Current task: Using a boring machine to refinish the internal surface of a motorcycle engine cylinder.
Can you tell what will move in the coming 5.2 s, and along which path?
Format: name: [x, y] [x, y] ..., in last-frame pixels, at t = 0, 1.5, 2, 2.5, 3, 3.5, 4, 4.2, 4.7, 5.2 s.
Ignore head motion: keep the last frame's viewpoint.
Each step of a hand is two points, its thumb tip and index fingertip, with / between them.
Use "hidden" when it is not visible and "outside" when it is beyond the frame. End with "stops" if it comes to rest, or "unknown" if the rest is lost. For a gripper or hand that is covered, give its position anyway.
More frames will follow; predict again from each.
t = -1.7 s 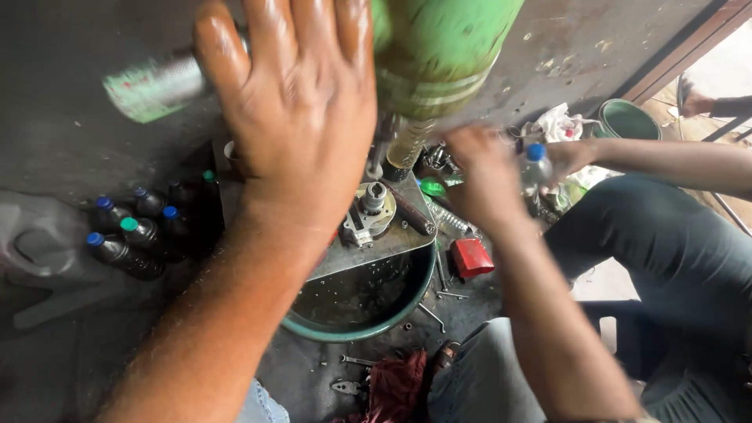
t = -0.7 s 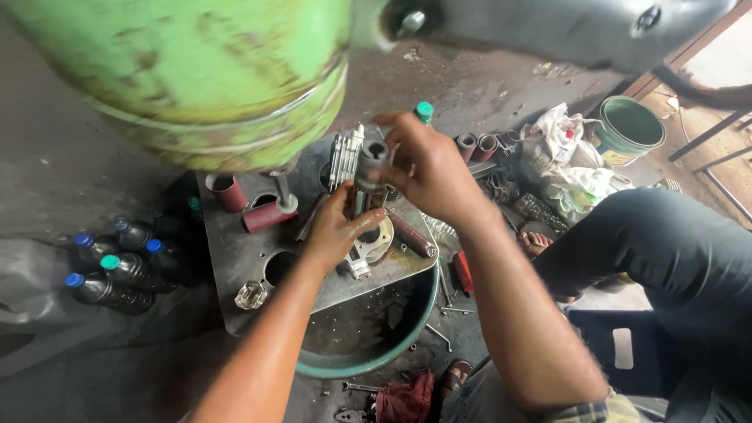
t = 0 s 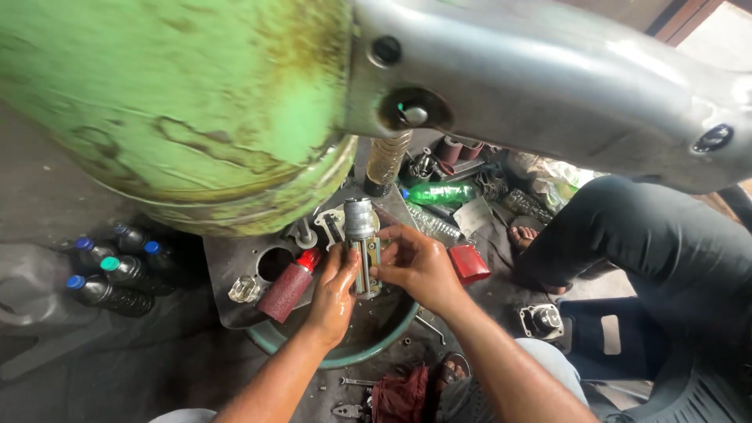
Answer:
silver honing head: [363, 244] [363, 269] [368, 272] [373, 266] [371, 264] [375, 263] [372, 265] [359, 263] [265, 241] [263, 238]
oil bottle with teal cap: [385, 162] [385, 162] [385, 162] [385, 162] [385, 162] [385, 162] [385, 162] [385, 162] [401, 172] [410, 178]
left hand: [350, 251]/[363, 246] [325, 238]/[376, 248] [333, 242]/[379, 252] [345, 241]/[383, 256] [340, 242]/[383, 244] [344, 242]/[383, 241] [358, 249]/[375, 246] [370, 263]/[365, 245] [258, 255]/[256, 236] [264, 255]/[258, 219]
right hand: [375, 272]/[377, 238] [390, 289]/[394, 272] [381, 292]/[394, 280] [400, 273]/[398, 246] [391, 278]/[394, 253] [391, 275]/[396, 252] [379, 283]/[409, 275] [376, 280]/[400, 257] [414, 186]/[434, 172] [434, 162]/[459, 136]

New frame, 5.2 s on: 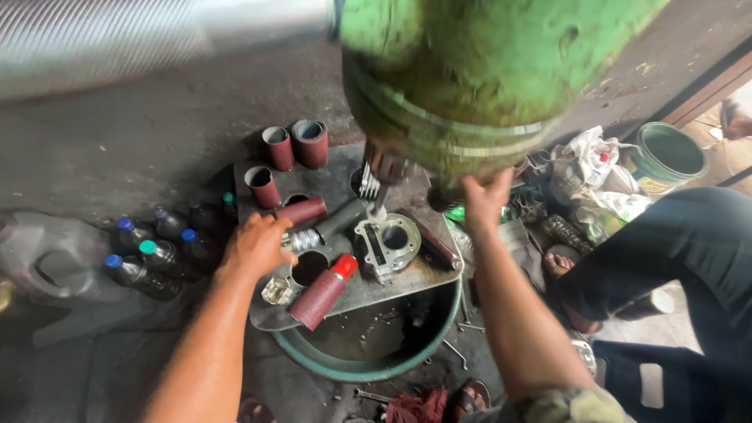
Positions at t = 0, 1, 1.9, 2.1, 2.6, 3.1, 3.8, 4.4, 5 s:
oil bottle with teal cap: [447, 195] [546, 274] [489, 255] [513, 278] [528, 261] [533, 261] [514, 252] [430, 162] [430, 175]
small metal piston: [277, 290] [277, 290] [282, 288] [304, 253] [397, 226] [397, 224] [382, 275] [373, 308] [375, 252]
left hand: [291, 258]/[288, 223] [376, 232]/[378, 236] [268, 294]/[285, 274] [305, 270]/[309, 242] [392, 241]/[400, 216] [385, 206]/[393, 207] [390, 209]/[384, 207] [370, 310]/[374, 300] [377, 283]/[381, 275]
right hand: [467, 180]/[494, 157] [506, 259]/[503, 247] [476, 284]/[494, 237] [479, 286]/[484, 248] [503, 256]/[497, 239] [512, 256]/[506, 240] [493, 260]/[496, 237] [418, 179]/[444, 154] [504, 249]/[549, 201]

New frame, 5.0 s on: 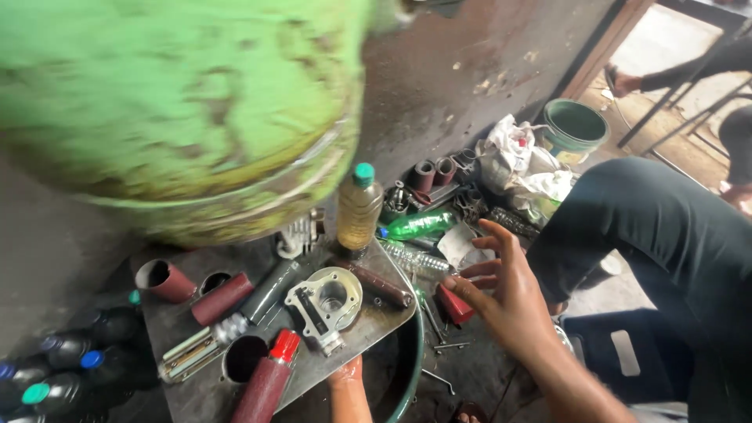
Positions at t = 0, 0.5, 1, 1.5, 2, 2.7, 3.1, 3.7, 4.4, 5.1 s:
red-topped honing head: [274, 368] [274, 368] [274, 368] [274, 368] [274, 368] [274, 368] [274, 368] [274, 368] [263, 395] [355, 331]
maroon sandpaper sleeve: [262, 394] [262, 394] [262, 394] [262, 394] [262, 394] [262, 394] [262, 394] [262, 394] outside [208, 335]
small metal piston: [333, 301] [336, 302] [339, 309] [323, 303] [308, 296] hidden hidden [227, 400] [198, 411] [198, 411]
left hand: [344, 332]/[347, 321] [331, 352]/[342, 328] [333, 333]/[345, 315] [305, 357]/[324, 336] [305, 358]/[321, 344] [320, 321]/[329, 316] [343, 325]/[348, 323] [250, 406]/[233, 382] [283, 394]/[261, 385] [242, 329]/[204, 310]
right hand: [447, 285]/[478, 220] [435, 293]/[458, 235] [436, 296]/[455, 252] [449, 286]/[462, 250] [418, 282]/[425, 245] [321, 312]/[294, 286] [316, 290]/[312, 275] [329, 325]/[330, 283] [305, 389]/[310, 366] [385, 275]/[353, 284]

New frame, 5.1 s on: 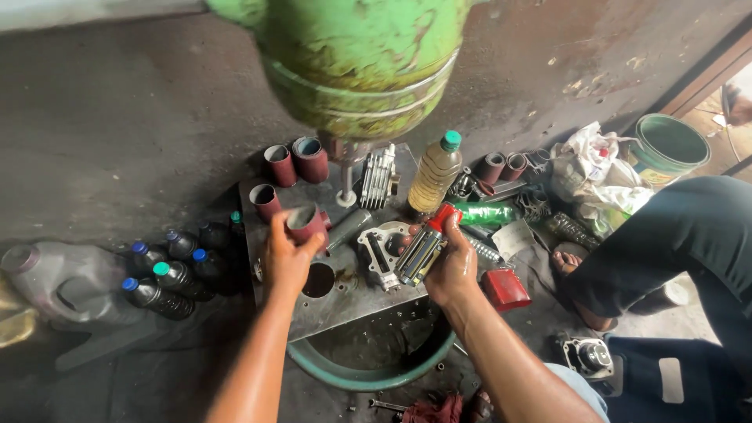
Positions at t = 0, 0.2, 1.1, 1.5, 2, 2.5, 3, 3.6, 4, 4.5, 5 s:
red-topped honing head: [425, 247] [427, 244] [384, 248] [392, 295] [392, 284] [388, 288] [385, 203] [398, 227] [392, 233] [394, 236] [390, 225]
maroon sandpaper sleeve: [305, 226] [314, 204] [334, 197] [345, 193] stops
left hand: [323, 237]/[296, 215] [323, 210]/[306, 191] [391, 271]/[381, 249] [395, 308]/[394, 284] [384, 290]/[381, 274] [379, 296]/[378, 274] [406, 224]/[390, 206] [410, 242]/[402, 213] [405, 239]/[405, 216] [399, 238]/[397, 219] [412, 241]/[391, 199]
right hand: [455, 214]/[423, 219] [456, 215]/[428, 217] [422, 216]/[389, 226] [408, 270]/[401, 253] [419, 286]/[421, 282] [412, 277]/[409, 260] [439, 209]/[461, 176] [452, 197]/[466, 168] [395, 223]/[411, 210] [382, 227]/[416, 223] [397, 224]/[370, 214]

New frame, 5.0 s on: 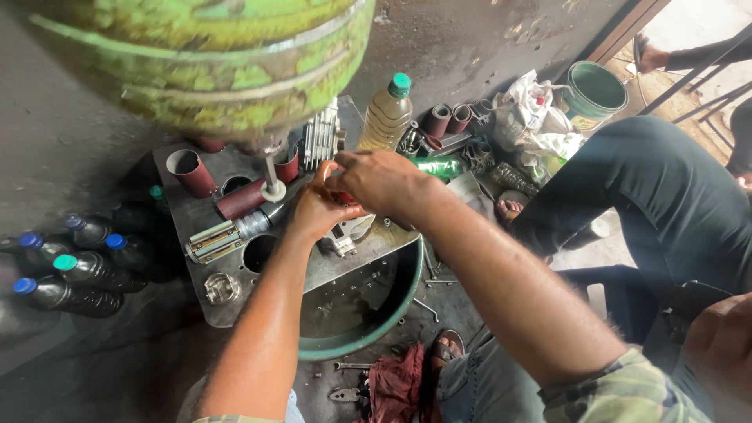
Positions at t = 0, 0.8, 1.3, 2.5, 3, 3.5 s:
green two-handled boring drill: [211, 53] [211, 53] [211, 53] [211, 53] [501, 3] outside
left hand: [368, 213]/[342, 168] [379, 208]/[357, 174] [372, 221]/[351, 189] [334, 188]/[329, 176] [312, 147]/[330, 127] [375, 124]/[365, 72]
right hand: [351, 195]/[320, 186] [353, 194]/[339, 166] [351, 203]/[352, 183] [376, 214]/[373, 194] [367, 203]/[363, 188] [482, 37]/outside

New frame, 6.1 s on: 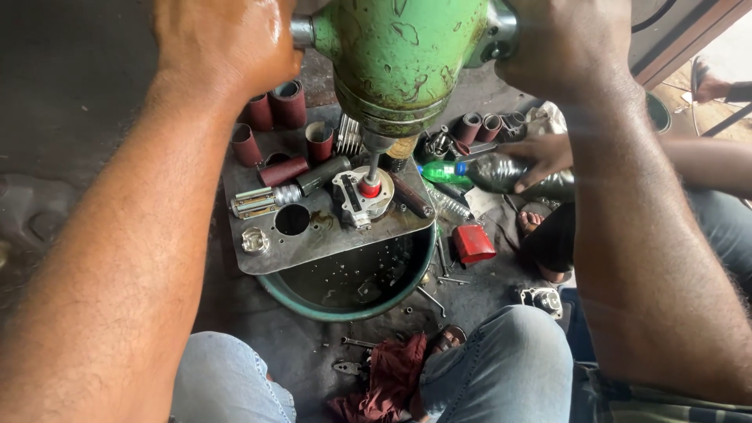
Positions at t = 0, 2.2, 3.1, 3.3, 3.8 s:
green two-handled boring drill: [399, 53] [408, 51] [401, 66] [401, 51] [415, 27]
left hand: [290, 54]/[279, 33] [290, 45]/[274, 3] [301, 101]/[275, 68] [286, 90]/[270, 99] [281, 58]/[262, 18]
right hand: [514, 52]/[509, 3] [540, 36]/outside [499, 71]/[499, 42] [506, 49]/[509, 22] [524, 30]/[528, 10]

